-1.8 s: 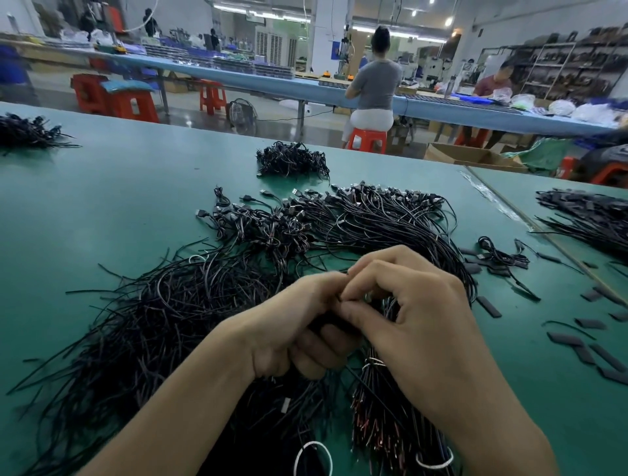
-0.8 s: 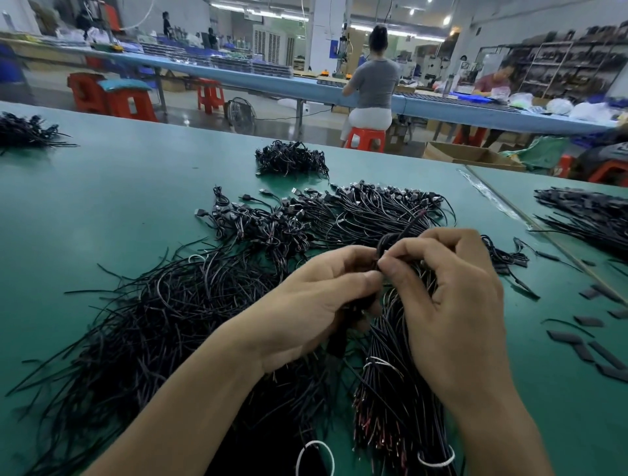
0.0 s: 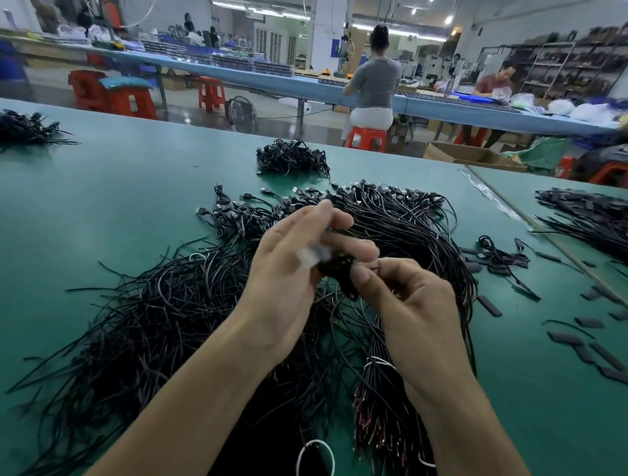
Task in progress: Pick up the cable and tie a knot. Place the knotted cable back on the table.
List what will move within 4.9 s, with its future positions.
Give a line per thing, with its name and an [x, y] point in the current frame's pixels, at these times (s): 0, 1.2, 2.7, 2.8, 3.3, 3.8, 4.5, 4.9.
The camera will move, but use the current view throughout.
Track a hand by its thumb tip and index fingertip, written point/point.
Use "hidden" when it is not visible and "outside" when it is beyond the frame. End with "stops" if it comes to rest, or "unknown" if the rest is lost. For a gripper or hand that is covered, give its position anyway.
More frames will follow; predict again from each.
black USB cable: [341, 269] [367, 268] hidden hidden hidden hidden hidden hidden
black USB cable: hidden hidden [338, 329] [334, 305] [360, 256] [348, 276] [358, 261] [350, 279]
left hand: [333, 210]/[356, 222] [396, 288]/[371, 245] [298, 277]/[347, 275] [316, 301]/[362, 295] [248, 212]/[233, 244] [365, 269]/[345, 271] [335, 268]/[319, 299] [378, 224]/[378, 290]
right hand: [350, 268]/[348, 266] [378, 264]/[375, 260] [328, 341]/[334, 347] [337, 309]/[332, 324] [476, 268]/[470, 290] [345, 268]/[339, 246] [389, 275]/[375, 292] [363, 273]/[352, 304]

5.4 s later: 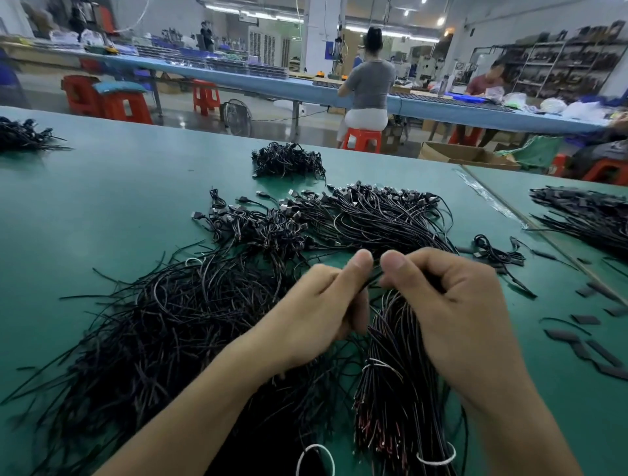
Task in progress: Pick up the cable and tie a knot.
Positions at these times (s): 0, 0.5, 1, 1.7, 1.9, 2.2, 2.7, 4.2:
black USB cable: [373, 278] [319, 291] [337, 264] [352, 316] [341, 308] [355, 327] [341, 288] [299, 239]
left hand: [369, 250]/[362, 331] [306, 210]/[353, 223] [351, 226]/[327, 293] [373, 259]/[355, 346] [370, 256]/[331, 329] [369, 257]/[339, 323] [346, 245]/[357, 303] [284, 203]/[330, 243]
right hand: [390, 256]/[376, 278] [329, 306]/[336, 340] [377, 259]/[363, 285] [353, 299]/[361, 310] [360, 297]/[371, 296] [355, 283]/[370, 292] [356, 266]/[364, 269] [348, 295]/[345, 295]

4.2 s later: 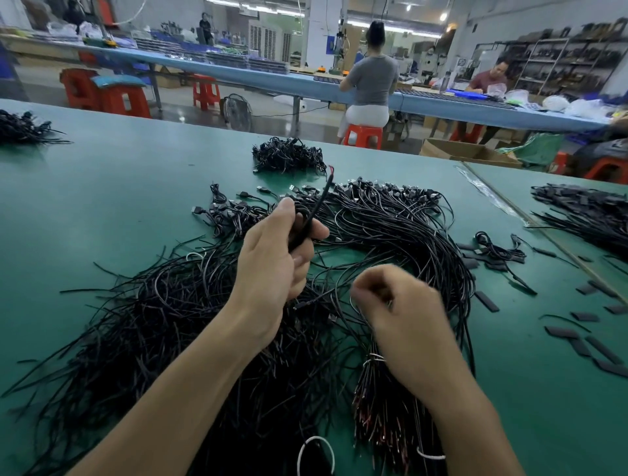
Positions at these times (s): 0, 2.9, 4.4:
black USB cable: [301, 234] [374, 246] [390, 260]
left hand: [287, 198]/[333, 238] [385, 262]/[386, 259] [385, 304]/[393, 289]
right hand: [350, 290]/[347, 290] [376, 245]/[368, 256] [397, 243]/[387, 259]

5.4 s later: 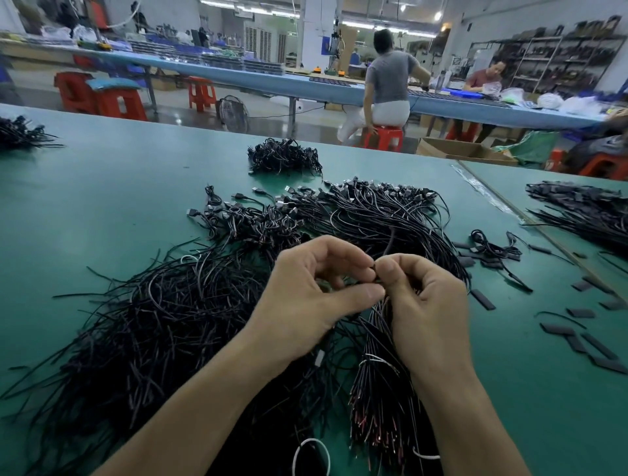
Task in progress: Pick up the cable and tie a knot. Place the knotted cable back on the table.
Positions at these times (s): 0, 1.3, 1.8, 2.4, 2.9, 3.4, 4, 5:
black USB cable: [377, 277] [344, 275] [320, 267] hidden hidden hidden hidden hidden
black USB cable: hidden hidden hidden [339, 321] [356, 249] [356, 245] [360, 248] [348, 293]
left hand: [386, 293]/[373, 272] [347, 252]/[350, 260] [333, 286]/[345, 244] [285, 268]/[336, 258] [329, 231]/[298, 265] [331, 246]/[299, 277] [316, 221]/[289, 257] [360, 239]/[355, 314]
right hand: [379, 255]/[370, 263] [351, 270]/[338, 286] [354, 269]/[353, 279] [339, 318]/[336, 315] [405, 258]/[386, 254] [384, 295]/[402, 239] [412, 267]/[403, 278] [350, 274]/[350, 300]

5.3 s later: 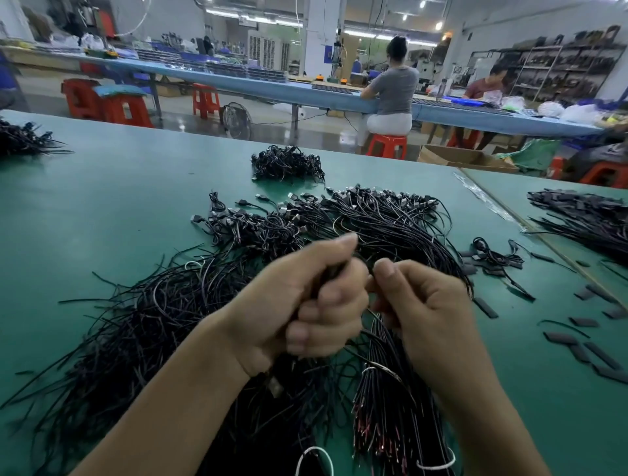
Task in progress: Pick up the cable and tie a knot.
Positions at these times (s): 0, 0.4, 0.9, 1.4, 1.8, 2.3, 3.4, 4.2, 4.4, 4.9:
black USB cable: [336, 275] [344, 295] [303, 275] [352, 301] [351, 314] [346, 290] [326, 263] [329, 265] [330, 272] [335, 303]
left hand: [359, 235]/[333, 300] [348, 250]/[357, 300] [291, 196]/[313, 230] [371, 256]/[333, 327] [366, 254]/[334, 327] [351, 244]/[343, 302] [310, 209]/[331, 292] [315, 214]/[362, 269] [329, 227]/[331, 297] [370, 251]/[336, 318]
right hand: [375, 265]/[362, 290] [348, 286]/[345, 311] [320, 315]/[321, 341] [369, 288]/[369, 283] [364, 276]/[370, 288] [375, 260]/[373, 268] [382, 267]/[382, 283] [328, 289]/[325, 292] [319, 297]/[323, 308] [345, 288]/[343, 302]

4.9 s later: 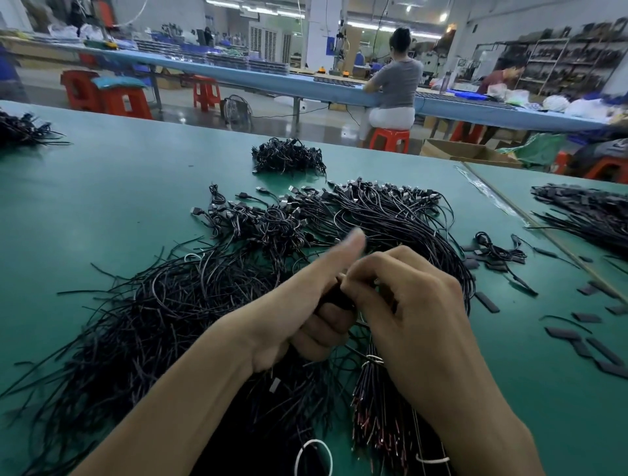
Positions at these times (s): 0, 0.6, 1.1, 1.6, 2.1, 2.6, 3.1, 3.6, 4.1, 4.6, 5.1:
black USB cable: [336, 294] [340, 309] [337, 301] [339, 292] [342, 301] [347, 306] [348, 282] [356, 247] [353, 241] [344, 235] [354, 240]
left hand: [372, 242]/[336, 310] [360, 356]/[362, 345] [361, 347]/[360, 327] [373, 337]/[354, 318] [365, 350]/[363, 337] [366, 352]/[362, 341] [356, 232]/[366, 274] [372, 238]/[373, 266] [364, 236]/[370, 266] [353, 226]/[367, 253] [359, 232]/[363, 258]
right hand: [346, 280]/[344, 294] [339, 302]/[331, 284] [339, 298]/[337, 293] [351, 277]/[351, 285] [345, 292]/[328, 277] [342, 286]/[342, 291] [361, 254]/[357, 260] [363, 255]/[363, 274] [365, 266]/[352, 288] [349, 262]/[344, 255] [361, 253]/[353, 267]

